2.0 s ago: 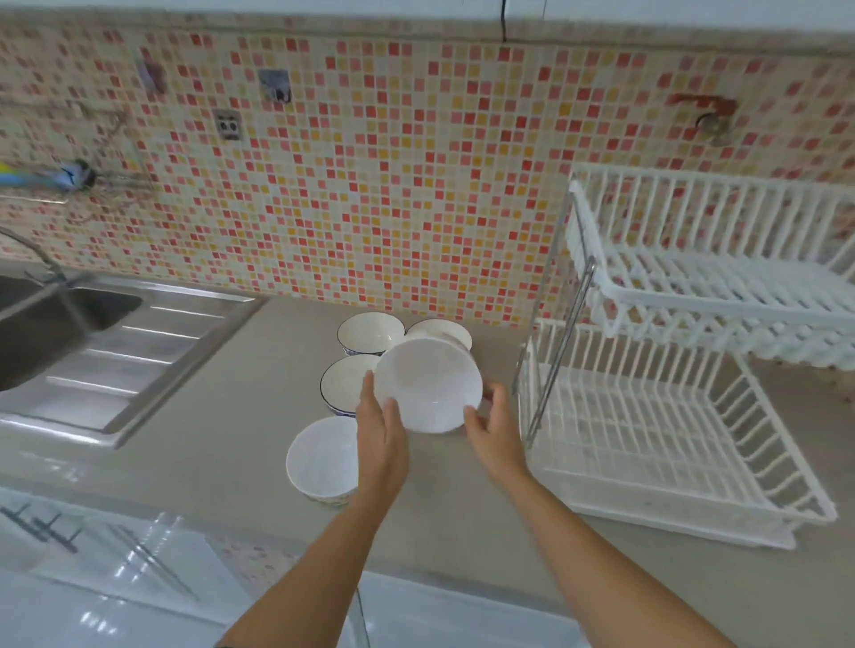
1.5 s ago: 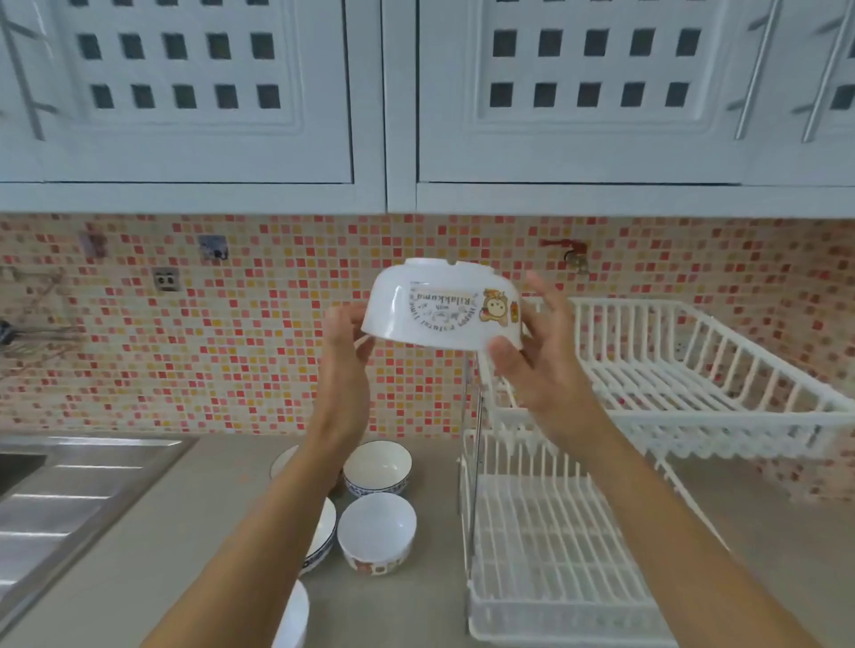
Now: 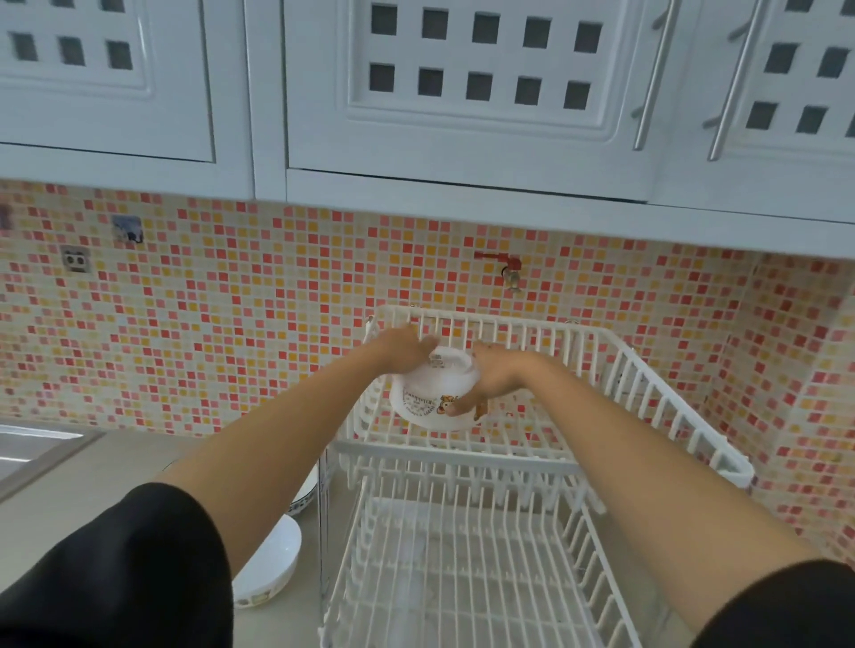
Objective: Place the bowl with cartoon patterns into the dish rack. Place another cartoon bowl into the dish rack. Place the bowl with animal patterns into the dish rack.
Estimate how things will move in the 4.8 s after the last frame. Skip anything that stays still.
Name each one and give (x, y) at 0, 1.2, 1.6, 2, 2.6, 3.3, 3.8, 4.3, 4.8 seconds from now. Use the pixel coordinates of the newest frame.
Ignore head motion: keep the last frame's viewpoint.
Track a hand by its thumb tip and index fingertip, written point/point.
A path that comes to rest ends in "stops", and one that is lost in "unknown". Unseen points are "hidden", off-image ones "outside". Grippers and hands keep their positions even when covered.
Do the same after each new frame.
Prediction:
white bowl with cartoon bear print: hidden outside (64, 501) (152, 244) (453, 339) (438, 383) (449, 372) stops
left hand: (433, 329)/(409, 326) outside outside/(8, 481) (72, 291)/(95, 244) (435, 283)/(426, 307) (419, 301)/(387, 291) (203, 335)/(191, 341) (214, 556)/(199, 564) (199, 555)/(194, 560)
right hand: (442, 411)/(462, 350) outside (113, 490)/(138, 485) (212, 246)/(264, 244) (458, 369)/(484, 312) (430, 374)/(464, 308) (239, 317)/(290, 297) (275, 533)/(312, 525) (279, 591)/(292, 571)

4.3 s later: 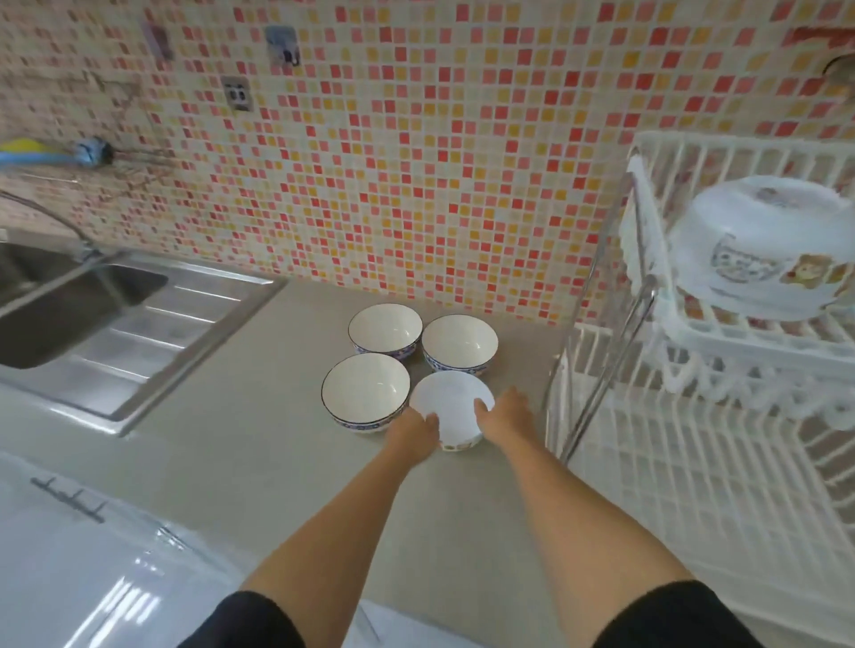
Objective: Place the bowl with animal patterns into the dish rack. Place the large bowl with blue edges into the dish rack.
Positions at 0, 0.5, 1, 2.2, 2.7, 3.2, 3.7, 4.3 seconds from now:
white bowl with colorful animal print: (452, 408) (454, 420) (451, 197) (770, 265) (766, 283) stops
large bowl with blue geometric bands: (365, 391) (365, 391) (365, 391) (365, 391) (365, 391) (365, 391) (364, 388) (365, 241)
left hand: (429, 411)/(411, 412) (419, 409)/(408, 409) (359, 186)/(399, 184) outside/(789, 181) (688, 79)/(637, 65) (327, 269)/(321, 269) (329, 406)/(315, 381) (325, 265)/(313, 223)
right hand: (479, 397)/(509, 393) (487, 447)/(494, 432) (500, 217)/(535, 207) outside outside (364, 266)/(410, 218) (393, 401)/(413, 388) (433, 261)/(448, 224)

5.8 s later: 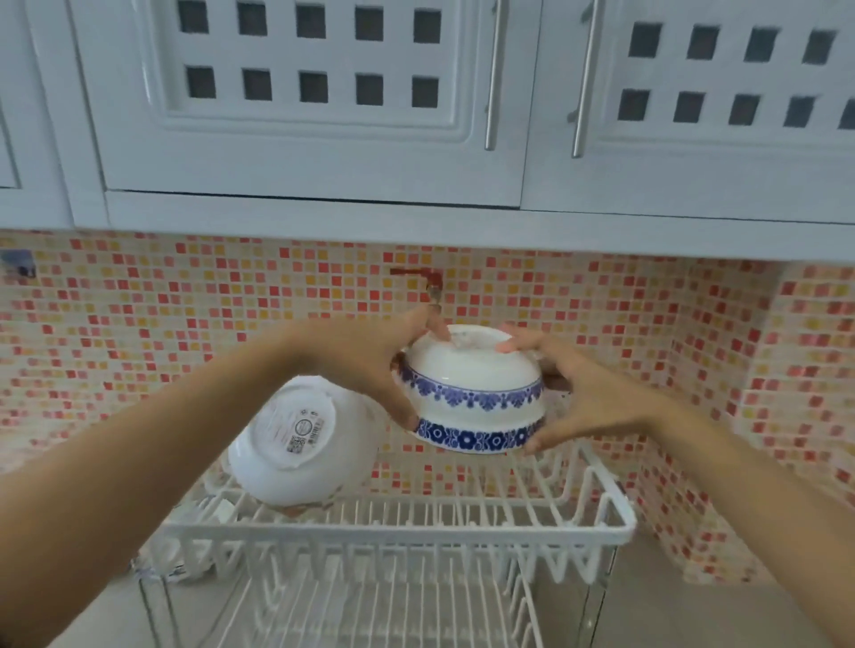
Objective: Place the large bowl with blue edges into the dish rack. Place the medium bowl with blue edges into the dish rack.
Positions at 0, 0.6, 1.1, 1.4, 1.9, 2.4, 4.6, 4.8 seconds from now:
large bowl with blue geometric bands: (472, 389) (468, 422) (461, 434) (451, 443) stops
medium bowl with blue floral bands: (186, 539) (186, 539) (186, 539) (186, 539) (186, 539) (186, 539) (133, 254) (205, 236)
left hand: (423, 427)/(458, 340) (462, 456)/(454, 367) (451, 468)/(453, 373) (418, 395)/(431, 349) (151, 334)/(179, 312) (88, 450)/(96, 448) (13, 228)/(102, 230) (158, 248)/(228, 212)
right hand: (525, 458)/(497, 355) (506, 477)/(474, 373) (507, 489)/(472, 387) (503, 402)/(475, 329) (207, 333)/(241, 324) (167, 461)/(198, 445) unknown

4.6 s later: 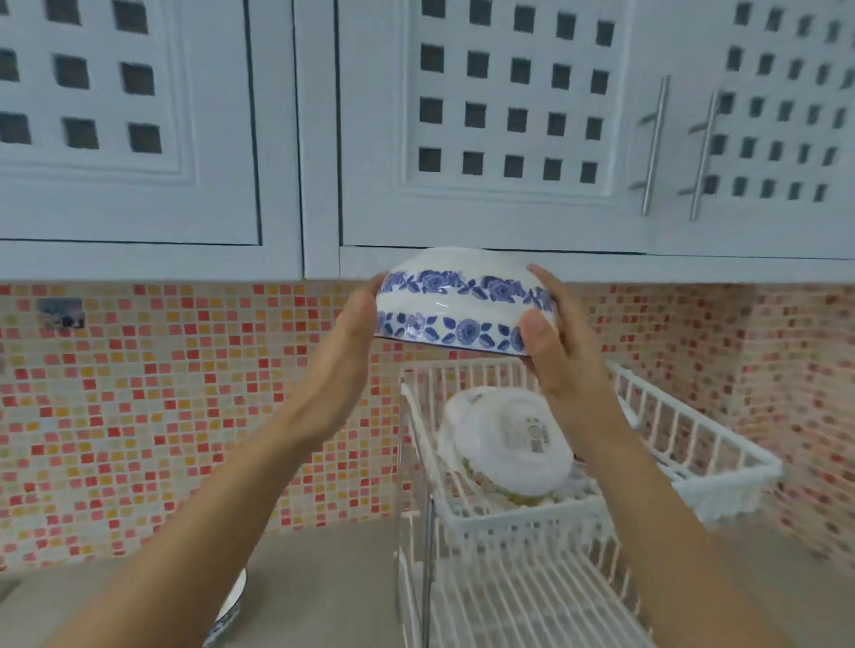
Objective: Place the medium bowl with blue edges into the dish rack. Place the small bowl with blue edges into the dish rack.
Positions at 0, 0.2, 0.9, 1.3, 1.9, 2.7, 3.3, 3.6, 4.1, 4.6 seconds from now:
medium bowl with blue floral bands: (464, 302) (602, 290) (618, 384) (607, 411) (597, 419) stops
small bowl with blue floral bands: (230, 604) (230, 604) (230, 604) (230, 604) (230, 604) (230, 604) (200, 601) (190, 621) (183, 493) (425, 331)
left hand: (376, 285)/(386, 282) (578, 299)/(535, 267) (621, 415)/(601, 364) (610, 432)/(584, 384) (515, 350)/(495, 329) (178, 562)/(159, 560) (165, 643)/outside outside/(134, 624) (94, 472)/(138, 472) (342, 299)/(359, 320)

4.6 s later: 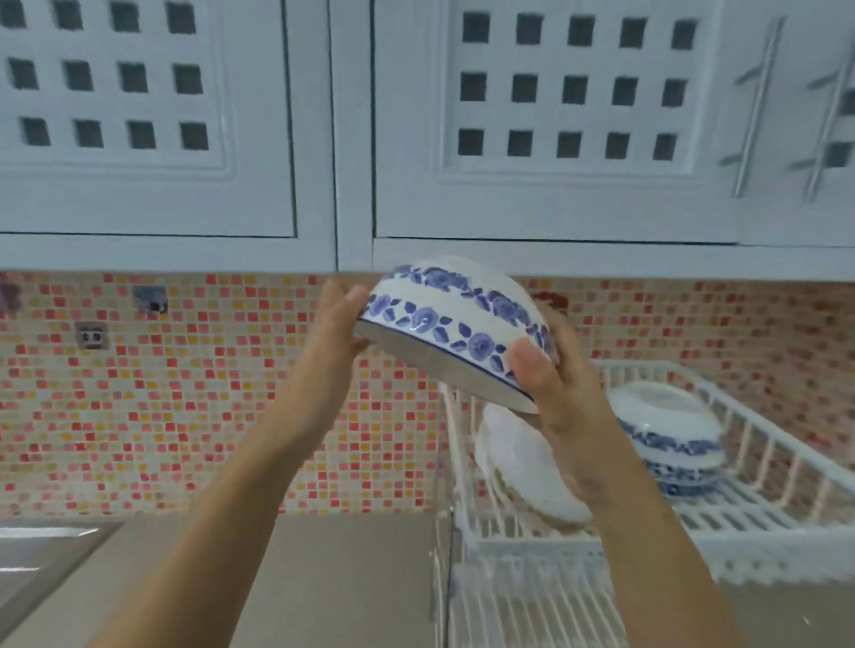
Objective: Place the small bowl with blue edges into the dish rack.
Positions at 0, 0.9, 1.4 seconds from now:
small bowl with blue floral bands: (457, 331) (795, 413) (768, 450)
left hand: (372, 292)/(391, 316) (753, 360)/(730, 357) (733, 434)/(678, 387)
right hand: (513, 360)/(508, 305) (771, 503)/(778, 355) (781, 532)/(761, 377)

